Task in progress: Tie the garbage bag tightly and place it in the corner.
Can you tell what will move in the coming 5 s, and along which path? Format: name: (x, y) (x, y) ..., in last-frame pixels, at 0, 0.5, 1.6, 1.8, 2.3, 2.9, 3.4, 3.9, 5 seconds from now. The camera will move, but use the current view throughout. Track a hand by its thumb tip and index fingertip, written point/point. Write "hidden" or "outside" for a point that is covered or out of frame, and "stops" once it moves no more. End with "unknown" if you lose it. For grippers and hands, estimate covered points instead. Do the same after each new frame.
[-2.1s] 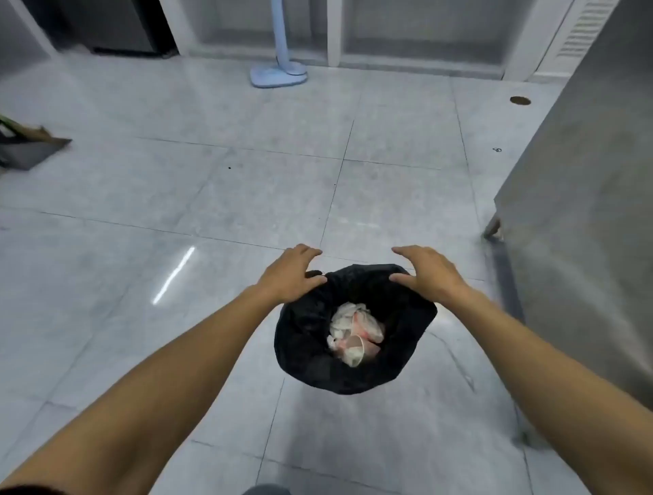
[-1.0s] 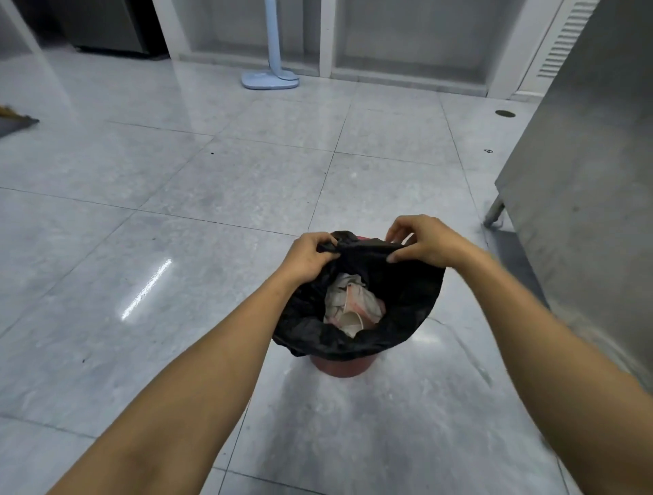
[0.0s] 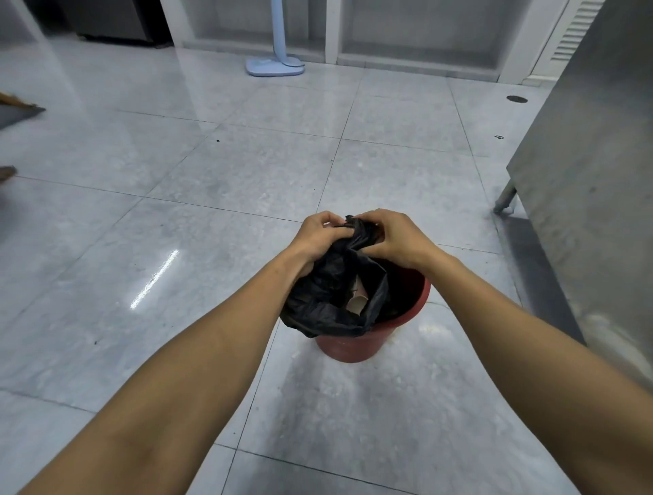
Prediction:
black garbage bag: (342, 284) (352, 299) (354, 279) (357, 279) (357, 272) (359, 274) (360, 281) (364, 289) (369, 282)
left hand: (353, 233)/(346, 228) (395, 290)/(366, 240) (350, 234)/(353, 239) (355, 265)/(345, 226) (334, 239)/(352, 226) (356, 233)/(359, 234) (356, 233)/(366, 237) (366, 268)/(376, 225) (368, 245)/(364, 243)
right hand: (356, 252)/(350, 224) (375, 242)/(378, 245) (356, 249)/(351, 236) (365, 243)/(362, 235) (372, 253)/(362, 242) (370, 237)/(384, 216) (362, 260)/(358, 230) (373, 260)/(369, 248) (449, 304)/(459, 293)

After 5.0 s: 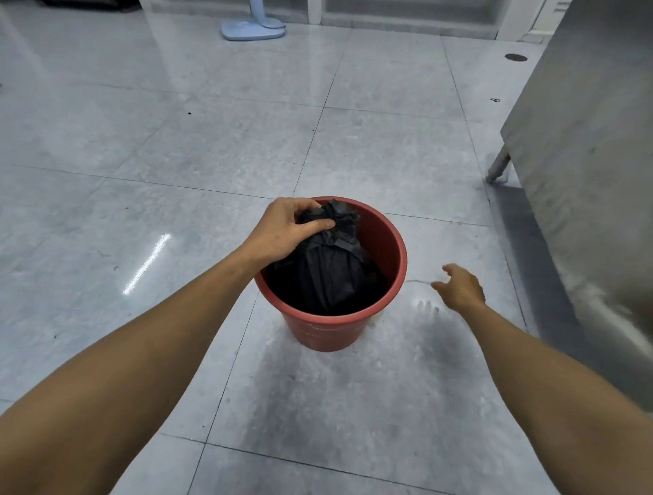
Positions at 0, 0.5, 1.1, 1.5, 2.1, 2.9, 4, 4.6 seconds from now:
thin whitish plastic tie string: (431, 285) (439, 300) (432, 209) (334, 223) (260, 301) (299, 233) (285, 255) (314, 237)
left hand: (334, 222)/(331, 220) (342, 227)/(341, 222) (333, 224)/(340, 221) (325, 219)/(328, 216) (318, 207)/(319, 201) (307, 211)/(291, 209) (322, 227)/(302, 213) (326, 235)/(327, 227)
right hand: (433, 282)/(444, 270) (439, 309)/(441, 306) (421, 193)/(426, 197) (344, 208)/(344, 211) (359, 229)/(357, 234) (350, 235)/(333, 236) (308, 236)/(309, 232) (330, 229)/(326, 233)

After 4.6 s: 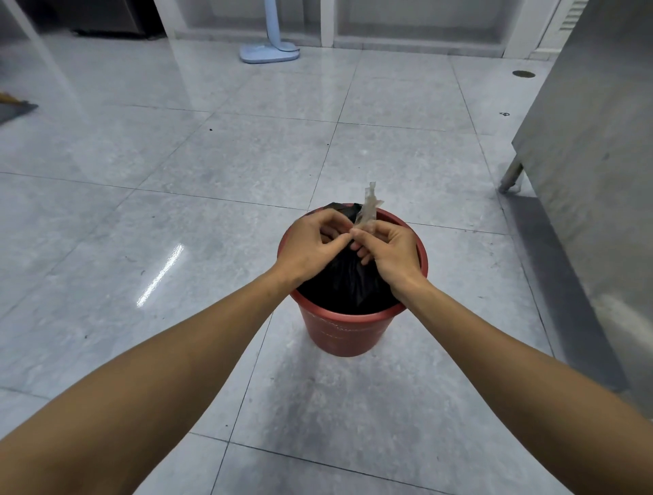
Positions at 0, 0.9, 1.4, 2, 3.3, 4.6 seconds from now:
thin whitish plastic tie string: (363, 216) (363, 226) (355, 233) (357, 237) (348, 239) (341, 254)
left hand: (350, 235)/(351, 228) (353, 239)/(352, 234) (346, 240)/(345, 231) (343, 236)/(345, 244) (285, 224)/(277, 229) (327, 234)/(326, 229)
right hand: (353, 230)/(350, 234) (370, 221)/(361, 222) (367, 231)/(362, 235) (373, 240)/(364, 242) (417, 222)/(414, 229) (372, 235)/(370, 231)

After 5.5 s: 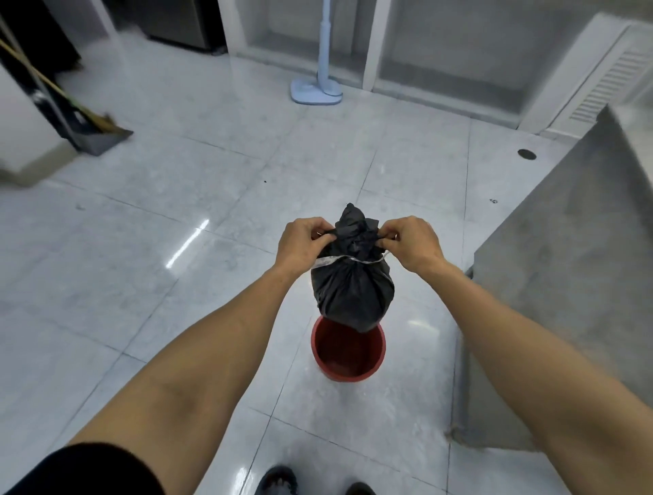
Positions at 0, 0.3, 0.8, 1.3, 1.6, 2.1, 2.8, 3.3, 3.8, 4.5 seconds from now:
black garbage bag: (353, 280) (301, 185) outside outside outside outside outside outside outside outside
thin whitish plastic tie string: (349, 258) (293, 164) outside outside outside outside outside outside outside outside
left hand: (334, 238)/(335, 236) (266, 134)/(271, 132) outside outside outside outside outside outside outside outside
right hand: (379, 241)/(377, 240) (339, 135)/(334, 138) outside outside outside outside outside outside outside outside

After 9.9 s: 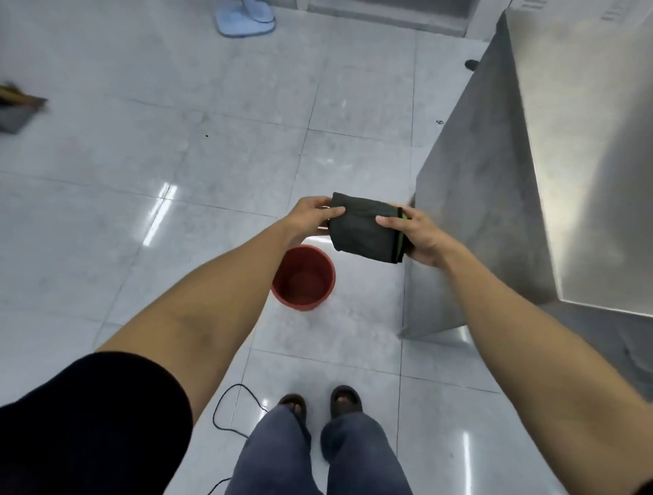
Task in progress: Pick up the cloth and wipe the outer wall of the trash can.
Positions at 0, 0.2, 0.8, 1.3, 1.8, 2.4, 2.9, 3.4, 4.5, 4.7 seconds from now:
red plastic trash can: (303, 278) (303, 278) (303, 278) (314, 273) (320, 279) (320, 278) (321, 278) stops
dark folded cloth with green trim: (366, 228) (351, 245) (359, 268) (359, 265) (338, 277) (325, 269) (338, 284) (310, 273) (331, 281) (341, 271)
left hand: (344, 210)/(345, 208) (331, 231)/(333, 232) (331, 298)/(334, 277) (313, 261)/(313, 246) (299, 270)/(299, 257) (296, 265)/(297, 255) (297, 265)/(298, 255) (296, 266)/(298, 256) (298, 261)/(298, 252) (299, 260)/(299, 252)
right hand: (374, 223)/(369, 214) (357, 239)/(354, 234) (361, 264)/(362, 259) (361, 260)/(362, 258) (331, 290)/(338, 273) (320, 264)/(321, 254) (336, 284)/(337, 271) (308, 275)/(305, 260) (330, 285)/(327, 270) (339, 264)/(336, 260)

